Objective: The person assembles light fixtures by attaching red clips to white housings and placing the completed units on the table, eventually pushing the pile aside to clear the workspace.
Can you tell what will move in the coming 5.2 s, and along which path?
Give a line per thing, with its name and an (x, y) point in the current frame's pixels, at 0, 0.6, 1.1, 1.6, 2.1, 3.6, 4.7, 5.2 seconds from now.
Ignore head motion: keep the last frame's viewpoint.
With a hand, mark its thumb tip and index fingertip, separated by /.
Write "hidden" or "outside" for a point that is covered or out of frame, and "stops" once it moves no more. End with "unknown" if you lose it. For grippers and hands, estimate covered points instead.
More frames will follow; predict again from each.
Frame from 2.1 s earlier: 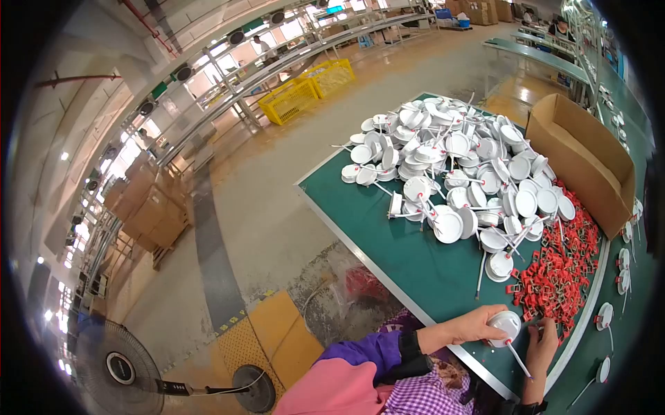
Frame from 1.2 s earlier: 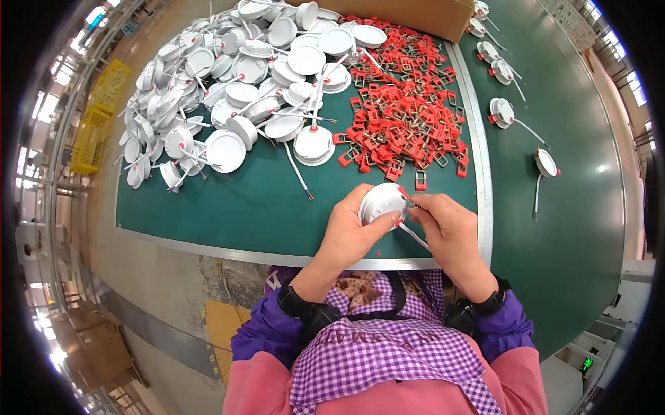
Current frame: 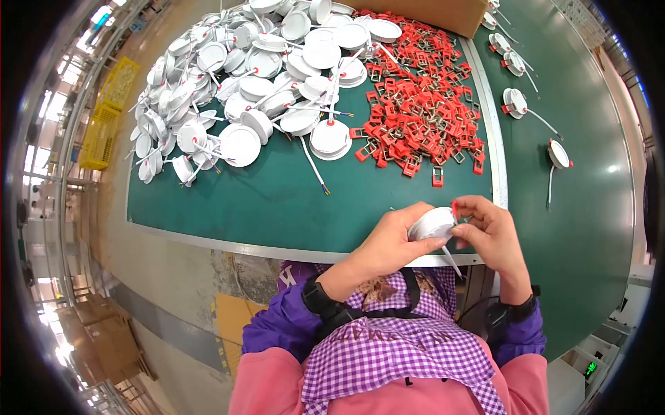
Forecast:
white round light housing with cable: (432, 224) (546, 151) stops
white round light housing with cable: (330, 139) (342, 143) (359, 179) (379, 188) (400, 193) (429, 219) (398, 201) (403, 209)
red spring clip: hidden hidden (438, 180) (429, 189) (428, 180) (447, 210) (420, 208) (413, 230)
red spring clip: hidden hidden hidden hidden hidden hidden (455, 172) (476, 155)
left hand: (441, 243)/(440, 223) (350, 157)/(340, 125) (365, 192)/(345, 153) (402, 204)/(370, 160) (407, 196)/(388, 172) (433, 234)/(431, 213) (400, 212)/(392, 187) (408, 223)/(398, 194)
right hand: (456, 228)/(454, 205) (469, 184)/(471, 174) (438, 187)/(444, 168) (429, 190)/(439, 187) (432, 182)/(434, 175) (447, 227)/(446, 195) (454, 181)/(459, 169) (479, 162)/(481, 163)

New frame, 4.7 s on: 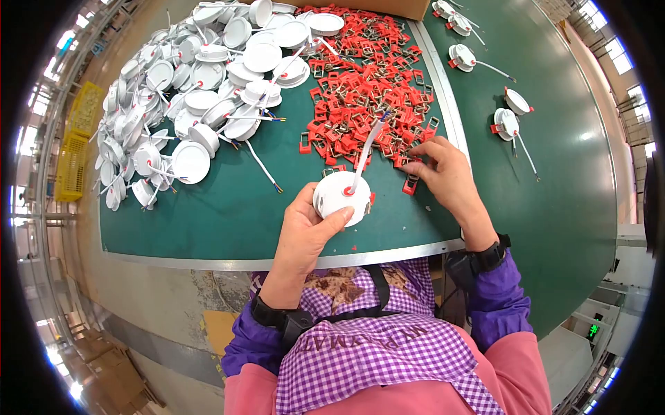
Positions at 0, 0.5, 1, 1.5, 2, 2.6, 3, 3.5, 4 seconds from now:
white round light housing with cable: (342, 198) (342, 210) (346, 211) (342, 220) (348, 234) (503, 166) (506, 124) stops
white round light housing with cable: hidden hidden hidden hidden hidden hidden (268, 137) (303, 153) (327, 169)
red spring clip: (371, 201) (365, 226) hidden hidden hidden hidden hidden hidden hidden
red spring clip: (409, 159) (428, 137) (371, 191) (377, 194) (399, 202) hidden hidden hidden hidden
left hand: (349, 209)/(340, 184) (359, 220)/(345, 190) (366, 212)/(362, 194) (372, 221)/(368, 198) (386, 237)/(388, 215) (246, 141)/(234, 105) (264, 155)/(250, 135) (275, 149)/(278, 145) (294, 217)/(282, 195)
right hand: (409, 168)/(414, 155) (432, 144)/(434, 145) (381, 208)/(384, 198) (388, 213)/(386, 203) (398, 224)/(402, 189) (518, 163)/(522, 154) (440, 178)/(443, 172) (405, 173)/(411, 160) (416, 166)/(423, 159)

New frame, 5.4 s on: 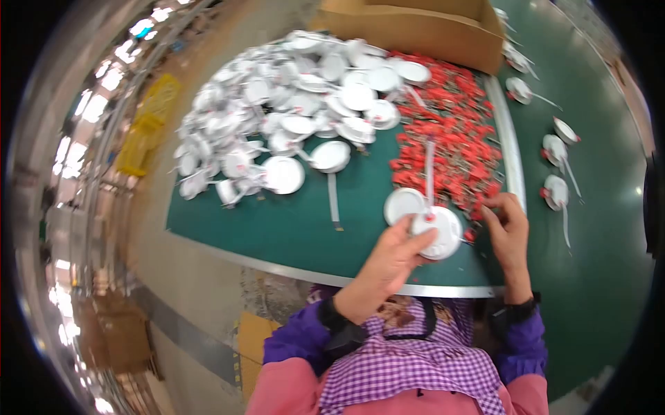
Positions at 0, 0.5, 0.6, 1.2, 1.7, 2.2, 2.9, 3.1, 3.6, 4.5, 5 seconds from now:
white round light housing with cable: (436, 231) (458, 223) (460, 223) (463, 230) (455, 254) (452, 251) (448, 252) (446, 249) (445, 249) (454, 264) (546, 223)
red spring clip: (479, 210) (461, 221) (460, 221) (462, 223) (449, 255) (424, 279) hidden hidden hidden hidden hidden
red spring clip: hidden hidden hidden hidden (474, 232) (473, 233) (456, 242) (457, 240) (460, 235) (472, 255) hidden
left hand: (431, 231)/(432, 214) (445, 231)/(433, 217) (445, 233)/(434, 216) (447, 244)/(440, 230) (431, 277)/(432, 256) (427, 263)/(424, 243) (446, 260)/(443, 241) (448, 259)/(445, 239) (450, 257)/(448, 238) (459, 281)/(464, 260) (405, 232)/(419, 198)
right hand: (487, 207)/(489, 202) (469, 233)/(470, 224) (469, 235)/(469, 227) (464, 245)/(465, 236) (447, 270)/(453, 248) (470, 239)/(481, 225) (461, 255)/(463, 246) (461, 258)/(465, 250) (469, 251)/(472, 240) (471, 272)/(475, 243) (561, 224)/(564, 213)

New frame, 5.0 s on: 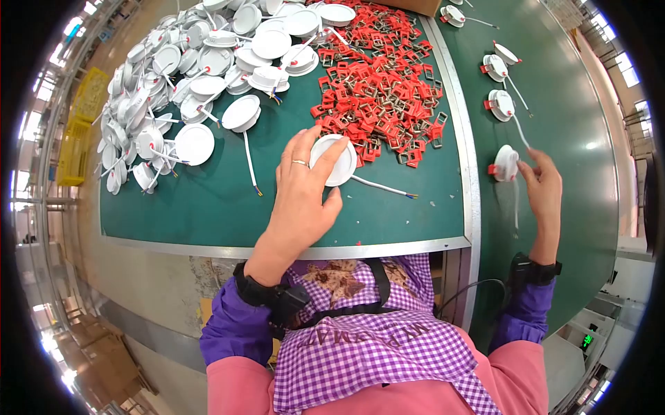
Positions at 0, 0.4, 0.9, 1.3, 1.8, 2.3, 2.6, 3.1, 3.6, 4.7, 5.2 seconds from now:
white round light housing with cable: (505, 163) (520, 136) stops
white round light housing with cable: (332, 160) (320, 160) (344, 185) (365, 185) (367, 188) (371, 217) (371, 201) (370, 199) (373, 198) (396, 198) (471, 174)
red spring clip: hidden (406, 154) (398, 174) (389, 174) (392, 174) (397, 204) (399, 200) (364, 229) hidden hidden hidden
red spring clip: hidden hidden hidden hidden hidden hidden hidden (441, 146) (397, 182) (418, 176) hidden
left hand: (333, 184)/(344, 142) (321, 180)/(324, 147) (340, 193)/(338, 174) (370, 196)/(360, 174) (370, 204)/(366, 180) (381, 231)/(379, 210) (379, 220)/(372, 191) (369, 199)/(366, 181) (383, 204)/(377, 182) (408, 212)/(405, 190) (261, 121)/(249, 87)
right hand: (520, 166)/(522, 154) (403, 161)/(410, 159) (409, 175)/(415, 168) (397, 193)/(398, 182) (399, 199)/(400, 188) (395, 226)/(398, 197) (423, 187)/(425, 166) (444, 152)/(448, 148) (407, 202)/(407, 191) (422, 197)/(420, 167) (511, 138)/(513, 123)

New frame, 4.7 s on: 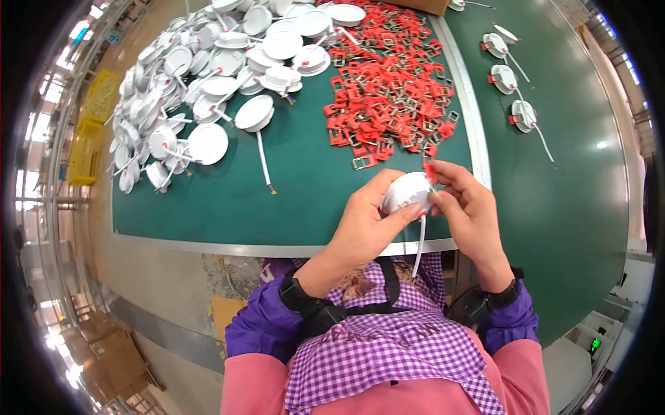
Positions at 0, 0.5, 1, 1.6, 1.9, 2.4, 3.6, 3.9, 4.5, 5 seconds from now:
white round light housing with cable: (407, 194) (479, 161) (539, 130) stops
white round light housing with cable: (255, 113) (259, 107) (255, 112) (362, 163) (363, 161) (368, 162) (363, 191) (365, 190) (379, 213) (379, 212)
red spring clip: hidden hidden (454, 134) (403, 153) (393, 151) (394, 150) (388, 182) (389, 193) (385, 238) (386, 236)
red spring clip: hidden hidden hidden hidden hidden hidden hidden (435, 145) (415, 171) (393, 192)
left hand: (420, 209)/(416, 187) (274, 120)/(262, 86) (264, 120)/(262, 97) (351, 175)/(340, 155) (366, 178)/(348, 156) (373, 183)/(360, 154) (362, 204)/(358, 181) (367, 199)/(363, 180) (383, 218)/(385, 202) (385, 213)/(386, 196)
right hand: (433, 194)/(432, 164) (522, 136)/(523, 120) (469, 137)/(466, 131) (411, 163)/(415, 159) (403, 171)/(407, 158) (400, 171)/(403, 160) (384, 198)/(386, 177) (428, 153)/(433, 144) (423, 175)/(420, 156) (408, 202)/(406, 190)

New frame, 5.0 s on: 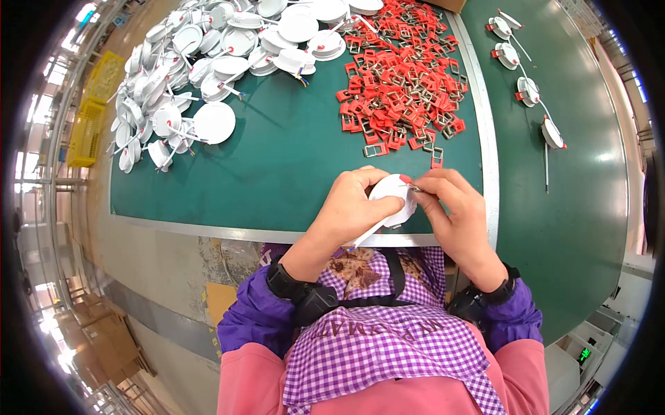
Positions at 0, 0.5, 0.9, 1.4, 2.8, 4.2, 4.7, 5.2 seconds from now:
white round light housing with cable: (393, 200) (397, 194) (408, 202) (447, 195) (543, 114) stops
white round light housing with cable: (214, 122) (214, 122) (214, 122) (214, 122) (341, 151) (369, 186) (352, 164) (375, 164)
red spring clip: (407, 182) (409, 183) (421, 192) (466, 172) hidden hidden hidden hidden
red spring clip: hidden hidden hidden hidden (419, 139) (394, 167) (369, 171) (345, 175)
red spring clip: hidden hidden hidden hidden hidden hidden (432, 143) (410, 154)
left hand: (396, 203)/(398, 186) (404, 204)/(402, 191) (410, 220)/(412, 205) (431, 197)/(423, 159) (348, 158)/(344, 133) (379, 194)/(380, 168) (332, 150)/(338, 141) (376, 172)/(369, 152)
right hand: (422, 193)/(421, 180) (428, 208)/(419, 189) (432, 214)/(430, 181) (474, 189)/(468, 168) (434, 149)/(433, 143) (393, 182)/(396, 159) (439, 154)/(441, 150) (420, 160)/(421, 155)

